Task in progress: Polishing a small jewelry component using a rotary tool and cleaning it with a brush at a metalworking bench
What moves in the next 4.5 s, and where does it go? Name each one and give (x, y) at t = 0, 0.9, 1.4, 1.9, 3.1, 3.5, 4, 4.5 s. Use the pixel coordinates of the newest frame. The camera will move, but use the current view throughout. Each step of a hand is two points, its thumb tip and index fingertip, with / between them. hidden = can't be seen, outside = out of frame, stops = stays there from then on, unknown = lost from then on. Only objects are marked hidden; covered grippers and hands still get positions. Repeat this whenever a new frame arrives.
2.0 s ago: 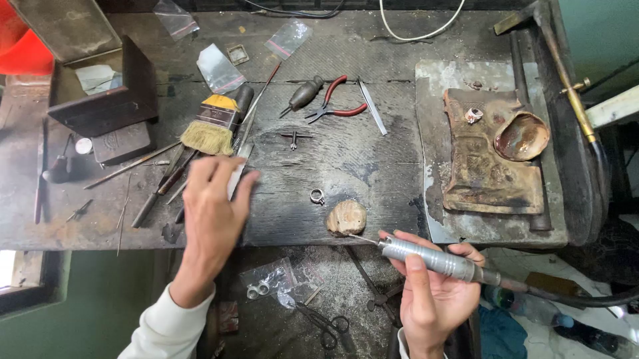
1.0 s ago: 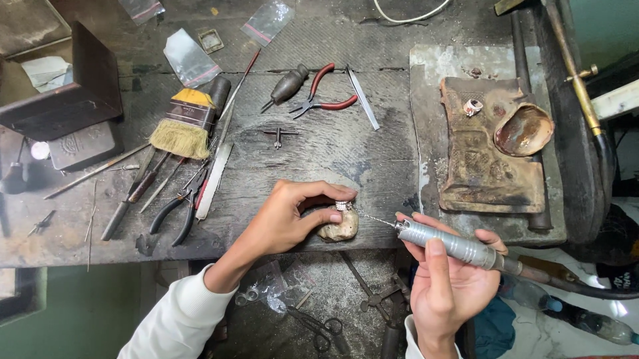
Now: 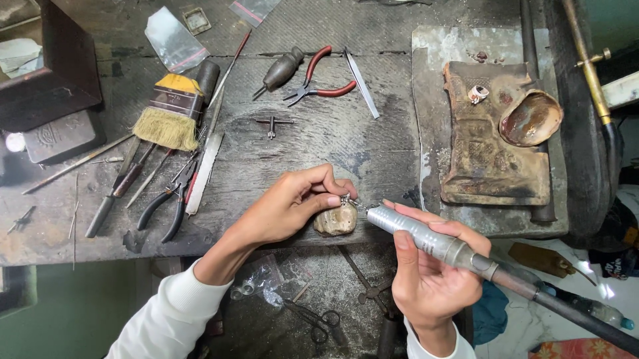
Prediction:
right hand: (402, 233)/(435, 227) (386, 223)/(413, 212) (385, 221)/(412, 210) (381, 218)/(405, 209) (402, 230)/(440, 230) (398, 227)/(438, 228) (389, 228)/(427, 223) (375, 225)/(404, 214)

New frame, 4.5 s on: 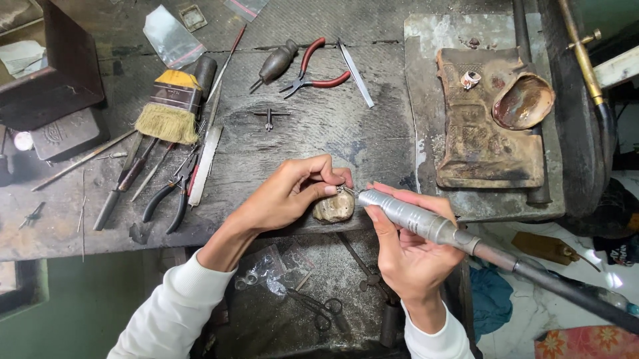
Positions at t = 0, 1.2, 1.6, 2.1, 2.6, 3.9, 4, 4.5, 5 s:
silver rotary tool handpiece: (411, 216) (422, 221) (498, 161) (483, 128) (489, 133) stops
silver ring: (340, 188) (341, 187) (340, 186) (321, 222) (312, 240) (276, 286) (279, 284) (280, 280) (280, 278)
yellow paintbrush: (172, 106) (172, 106) (172, 106) (172, 106) (172, 106) (264, 136) (297, 177) (337, 151) (358, 260)
left hand: (337, 186)/(324, 190) (337, 186)/(324, 190) (335, 188)/(327, 191) (315, 226)/(323, 212) (299, 241)/(304, 234) (280, 292)/(283, 277) (284, 290)/(287, 278) (286, 286)/(288, 275) (285, 284)/(288, 272)
right hand: (369, 208)/(397, 197) (379, 208)/(407, 195) (486, 160)/(486, 152) (529, 167)/(520, 156) (490, 213)/(509, 182) (280, 144)/(262, 135) (336, 174)/(291, 172) (379, 158)/(330, 165) (402, 275)/(356, 273)

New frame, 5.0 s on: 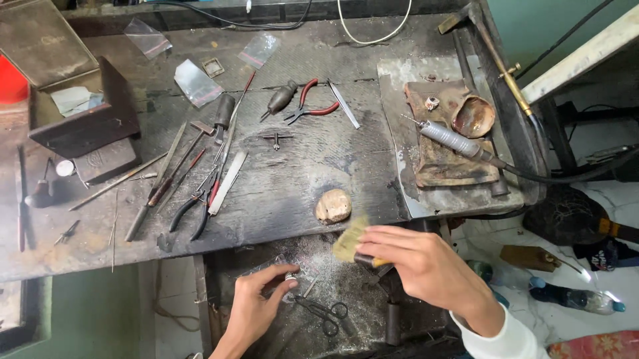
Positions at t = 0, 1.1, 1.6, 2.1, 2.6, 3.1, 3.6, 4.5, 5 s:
silver ring: (291, 277) (283, 270) (307, 275) (302, 289) (266, 275) (271, 265) (290, 253) (283, 231) (315, 201)
yellow paintbrush: (359, 245) (344, 270) (350, 269) (325, 137) (281, 208) (303, 250) (334, 243) (285, 121) (285, 121)
left hand: (296, 282)/(298, 272) (294, 273)/(294, 274) (312, 288)/(315, 281) (306, 298)/(287, 299) (275, 283)/(272, 265) (279, 272)/(265, 248) (293, 257)/(279, 228) (287, 237)/(271, 212) (321, 209)/(310, 182)
right hand: (396, 251)/(359, 250) (355, 289)/(357, 266) (349, 279)/(361, 264) (340, 156)/(333, 151) (310, 223)/(296, 214) (317, 264)/(313, 246) (348, 256)/(350, 238) (364, 141)/(379, 115) (437, 138)/(445, 132)

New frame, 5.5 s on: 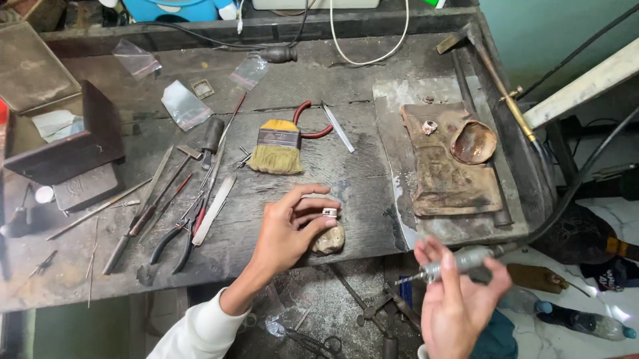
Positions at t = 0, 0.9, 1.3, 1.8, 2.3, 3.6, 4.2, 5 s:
silver rotary tool handpiece: (457, 263) (427, 229) (415, 238) (415, 236) (415, 236) (400, 233) (398, 233) (395, 233)
left hand: (335, 222)/(328, 193) (334, 223)/(328, 206) (333, 224)/(328, 205) (329, 218)/(327, 204) (327, 219)/(323, 198) (327, 219)/(327, 222) (326, 219)/(322, 222) (326, 217)/(315, 222)
right hand: (445, 260)/(483, 254) (421, 228)/(441, 218) (410, 238)/(435, 227) (411, 237)/(434, 226) (410, 237)/(434, 225) (392, 235)/(420, 226) (390, 237)/(418, 229) (386, 237)/(415, 230)

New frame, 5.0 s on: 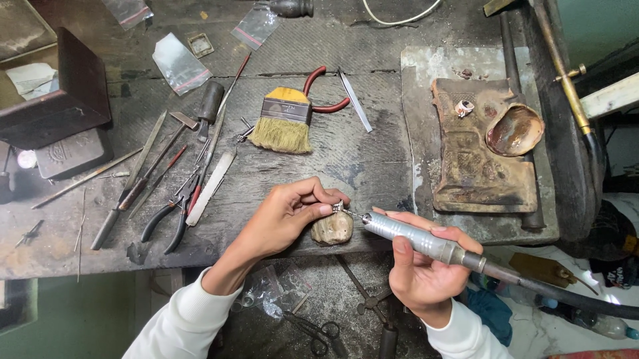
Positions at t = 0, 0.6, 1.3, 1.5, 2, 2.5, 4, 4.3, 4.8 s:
silver rotary tool handpiece: (411, 236) (407, 234) (402, 232) (402, 232) (404, 231) (403, 233) (405, 238) (404, 238) (399, 229)
right hand: (400, 239)/(435, 236) (383, 229)/(405, 220) (375, 228)/(392, 212) (373, 228)/(390, 213) (375, 227)/(386, 213) (372, 228)/(385, 212) (386, 235)/(420, 234) (384, 235)/(417, 232) (367, 228)/(396, 214)

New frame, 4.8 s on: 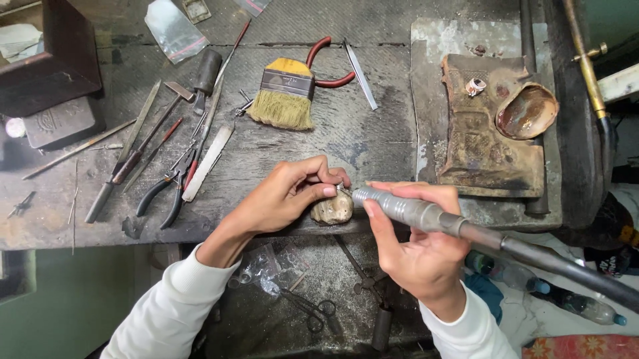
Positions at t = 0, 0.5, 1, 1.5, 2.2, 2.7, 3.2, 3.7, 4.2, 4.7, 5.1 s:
silver rotary tool handpiece: (402, 208) (401, 210) (401, 213) (403, 213) (441, 220) (450, 226) (433, 237) (407, 248) (422, 237) (432, 222) (422, 217)
silver ring: (339, 186) (339, 187) (339, 187) (340, 187) (339, 184) (299, 176) (299, 176) (299, 176) (299, 176) (336, 184) (339, 186)
flat whitish file: (208, 163) (208, 163) (208, 163) (208, 163) (208, 163) (208, 163) (211, 149) (312, 220) (242, 167) (182, 137) (182, 137)
left hand: (336, 187)/(321, 191) (335, 187)/(321, 191) (335, 186)/(321, 191) (336, 187)/(320, 191) (332, 188)/(327, 187) (299, 212)/(305, 199) (211, 166)/(190, 152) (310, 234)/(306, 228) (244, 176)/(240, 158) (338, 191)/(341, 180) (336, 190)/(337, 188)
right hand: (369, 207)/(400, 194) (370, 204)/(402, 197) (371, 206)/(403, 200) (372, 206)/(406, 199) (424, 216)/(463, 215) (432, 224)/(475, 225) (416, 236)/(459, 234) (394, 255)/(425, 239) (409, 238)/(443, 229) (418, 221)/(448, 208) (404, 214)/(439, 208)

